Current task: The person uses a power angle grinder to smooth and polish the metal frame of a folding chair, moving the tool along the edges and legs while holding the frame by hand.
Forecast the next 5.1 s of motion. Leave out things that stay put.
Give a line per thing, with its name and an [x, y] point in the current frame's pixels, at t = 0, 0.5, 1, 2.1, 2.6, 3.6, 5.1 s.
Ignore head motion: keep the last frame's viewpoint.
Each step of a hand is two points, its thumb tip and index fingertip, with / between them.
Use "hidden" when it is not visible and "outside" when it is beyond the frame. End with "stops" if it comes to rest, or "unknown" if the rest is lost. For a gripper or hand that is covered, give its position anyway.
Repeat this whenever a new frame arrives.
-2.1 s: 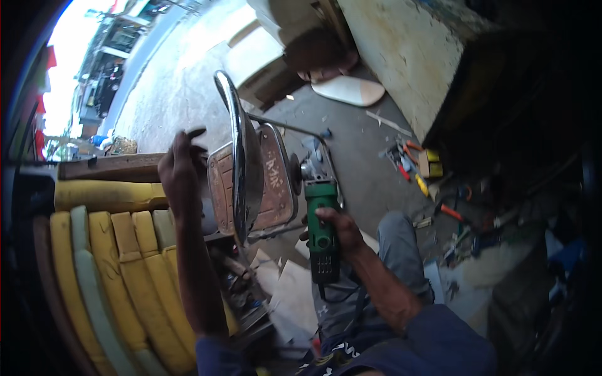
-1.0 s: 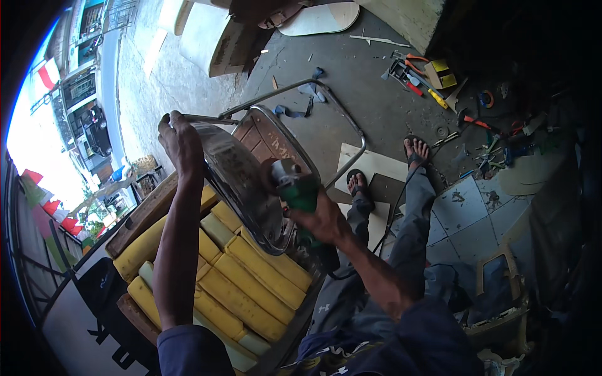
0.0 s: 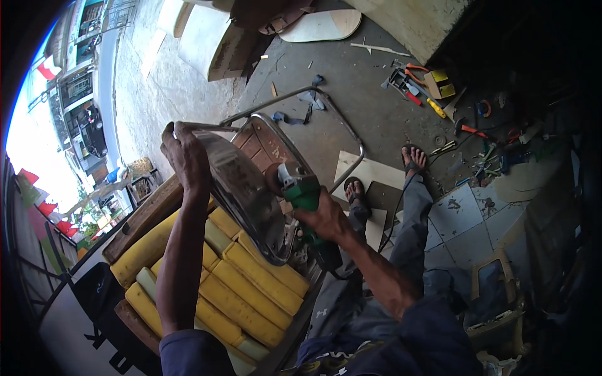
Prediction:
green angle grinder: [306, 202] [296, 214] [307, 196] [301, 197] [298, 197] [292, 184] [289, 165]
metal folding chair: [254, 171] [252, 166] [250, 168] [250, 163] [246, 162] [233, 159] [235, 145]
left hand: [177, 124]/[171, 126] [178, 125]/[172, 125] [177, 126]/[173, 126] [175, 132]/[174, 130] [175, 131]/[174, 129] [171, 136]/[179, 131] [163, 142]/[176, 134]
right hand: [293, 214]/[306, 190] [290, 226]/[295, 194] [293, 210]/[300, 184] [290, 210]/[294, 182] [289, 207]/[293, 182] [287, 198]/[291, 175] [281, 181]/[287, 158]

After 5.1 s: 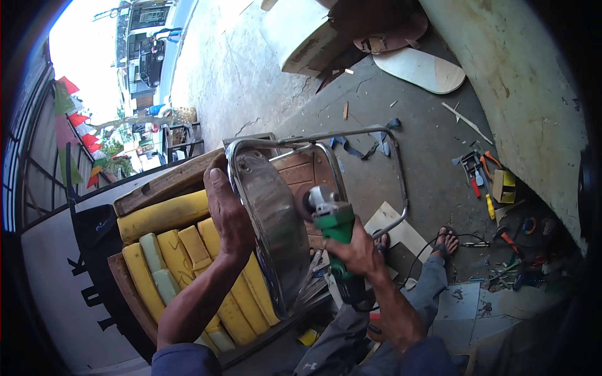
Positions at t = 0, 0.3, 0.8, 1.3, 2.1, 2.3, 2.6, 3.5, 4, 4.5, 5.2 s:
green angle grinder: [336, 230] [336, 224] [322, 240] [327, 215] [328, 185] [325, 183] [325, 180] [332, 237] [331, 295] [330, 285] [325, 271]
metal folding chair: [290, 193] [286, 194] [283, 189] [284, 185] [290, 197] [290, 198] [292, 200] [290, 198] [292, 208] [296, 203] [292, 197]
left hand: [209, 171]/[228, 155] [211, 173]/[230, 156] [206, 174]/[230, 155] [209, 175]/[227, 158] [213, 177]/[228, 159] [215, 175]/[228, 159] [213, 174]/[229, 158] [218, 164]/[225, 154] [220, 157]/[224, 149] [224, 149]/[223, 140] [218, 158]/[228, 145]
right hand: [322, 248]/[336, 217] [324, 250]/[332, 221] [316, 255]/[327, 222] [315, 229]/[327, 204] [318, 197]/[321, 180] [316, 193]/[319, 180] [316, 192]/[320, 179] [329, 249]/[323, 238] [322, 308]/[333, 282] [312, 301]/[339, 280] [313, 293]/[342, 262]

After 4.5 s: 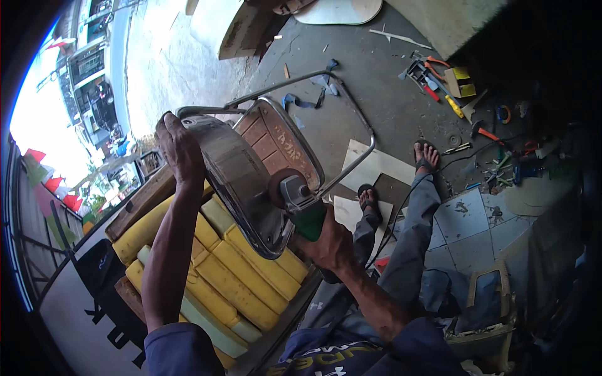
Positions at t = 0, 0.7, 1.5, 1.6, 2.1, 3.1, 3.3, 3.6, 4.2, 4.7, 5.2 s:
green angle grinder: [309, 216] [289, 194] [299, 273] [292, 267] [272, 257] [216, 228] [253, 259] [246, 255] [260, 265] [276, 223] [274, 220]
metal folding chair: [258, 160] [251, 153] [285, 157] [283, 154] [286, 151] [269, 165] [267, 165] [266, 168] [267, 174] stops
left hand: [168, 116]/[170, 116] [166, 125]/[174, 118] [295, 229]/[314, 220] [293, 227]/[313, 216] [301, 229]/[316, 214] [315, 223]/[329, 217] [315, 220]/[329, 214] [317, 224]/[326, 212] [353, 233]/[351, 213] [366, 236]/[364, 216] [364, 235]/[365, 219]
right hand: [296, 238]/[317, 209] [285, 219]/[304, 180] [293, 294]/[321, 250] [286, 285]/[313, 240] [276, 295]/[290, 251] [232, 274]/[202, 226] [253, 289]/[234, 251] [248, 287]/[235, 246] [246, 277]/[240, 252] [276, 234]/[268, 213] [276, 232]/[265, 211]

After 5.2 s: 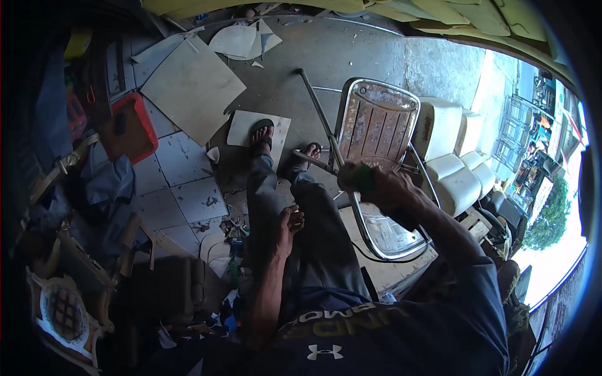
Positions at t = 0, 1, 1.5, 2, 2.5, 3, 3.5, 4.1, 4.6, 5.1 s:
green angle grinder: [365, 180] [439, 246] [429, 241] [411, 258] [404, 260] [373, 258] [385, 253] [387, 259] [392, 259] [395, 256]
metal folding chair: [376, 150] [385, 176] [384, 175] [381, 171] [377, 165] [374, 156] stops
left hand: [285, 208]/[296, 207] [351, 237]/[352, 241] [348, 234]/[349, 237] [346, 229]/[347, 232] [342, 214]/[340, 222] [350, 210]/[340, 213] [356, 207]/[342, 214] [357, 213]/[345, 217] [355, 216]/[342, 218] [357, 215]/[347, 221]
right hand: [364, 200]/[375, 177] [432, 264]/[442, 256] [429, 255]/[439, 244] [405, 273]/[419, 261] [391, 271]/[404, 261] [370, 267]/[369, 257] [385, 262]/[379, 249] [391, 266]/[384, 253] [396, 265]/[390, 250] [396, 264]/[391, 251]

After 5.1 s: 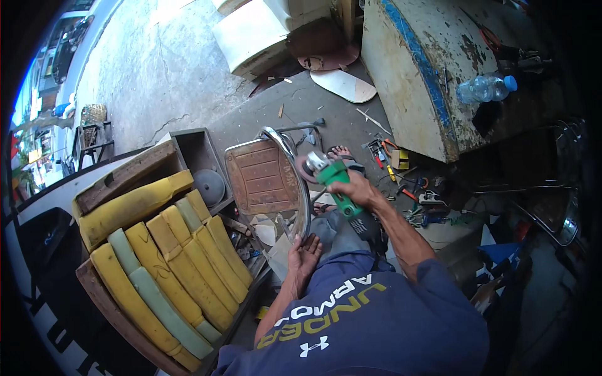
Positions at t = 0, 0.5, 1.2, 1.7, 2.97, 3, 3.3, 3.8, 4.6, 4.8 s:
green angle grinder: [334, 179] [333, 173] [315, 182] [302, 188] [296, 147] [296, 148] [317, 160] [323, 173] [311, 169] [298, 156]
metal folding chair: [277, 179] [277, 176] [275, 178] [276, 181] [274, 201] [274, 202] [277, 203] [275, 204] [270, 209] [265, 209]
left hand: [295, 235]/[306, 235] [296, 243]/[304, 239] [300, 245]/[305, 240] [303, 247]/[309, 241] [287, 278]/[290, 269] [287, 279]/[290, 271] [288, 278]/[291, 271] [289, 276]/[293, 274] [290, 286]/[293, 281] [291, 285]/[294, 280]
right hand: [332, 192]/[328, 184] [329, 182]/[327, 174] [325, 199]/[330, 170] [312, 202]/[316, 168] [291, 152]/[301, 154] [293, 153]/[302, 155] [312, 163]/[317, 164] [318, 171]/[321, 183] [306, 166]/[306, 177] [296, 160]/[301, 166]

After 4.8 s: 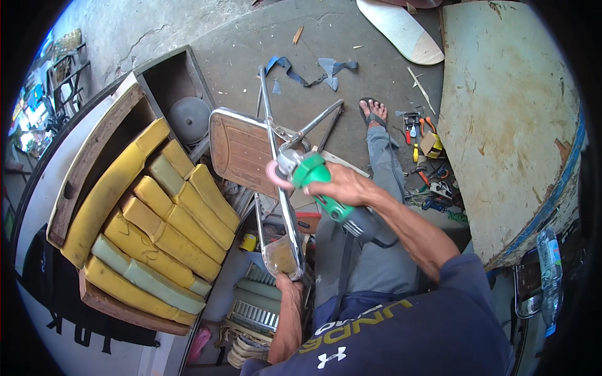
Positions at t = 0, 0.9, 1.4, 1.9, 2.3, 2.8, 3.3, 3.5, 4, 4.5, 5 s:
green angle grinder: [315, 179] [359, 238] [364, 219] [330, 140] [324, 147] [320, 149] [326, 151] [328, 154] [330, 152] [328, 147] [329, 145]
metal folding chair: [260, 169] [267, 171] [270, 170] [274, 187] [269, 187] [267, 186] [266, 187] [262, 187] [257, 185] [252, 190] [254, 188]
left hand: [280, 268]/[283, 259] [281, 266]/[287, 255] [283, 270]/[289, 266] [277, 280]/[284, 274] [275, 281]/[282, 280] [275, 281]/[283, 278] [274, 283]/[283, 281] [273, 286]/[281, 284] [276, 286]/[283, 286] [273, 294]/[280, 293] [272, 294]/[278, 294]
right hand: [312, 198]/[316, 189] [354, 260]/[354, 232] [361, 237]/[360, 206] [334, 155]/[343, 139] [328, 161]/[335, 144] [322, 162]/[331, 143] [332, 163]/[333, 141] [334, 166]/[332, 144] [336, 164]/[330, 141] [339, 155]/[324, 134] [338, 156]/[325, 133]

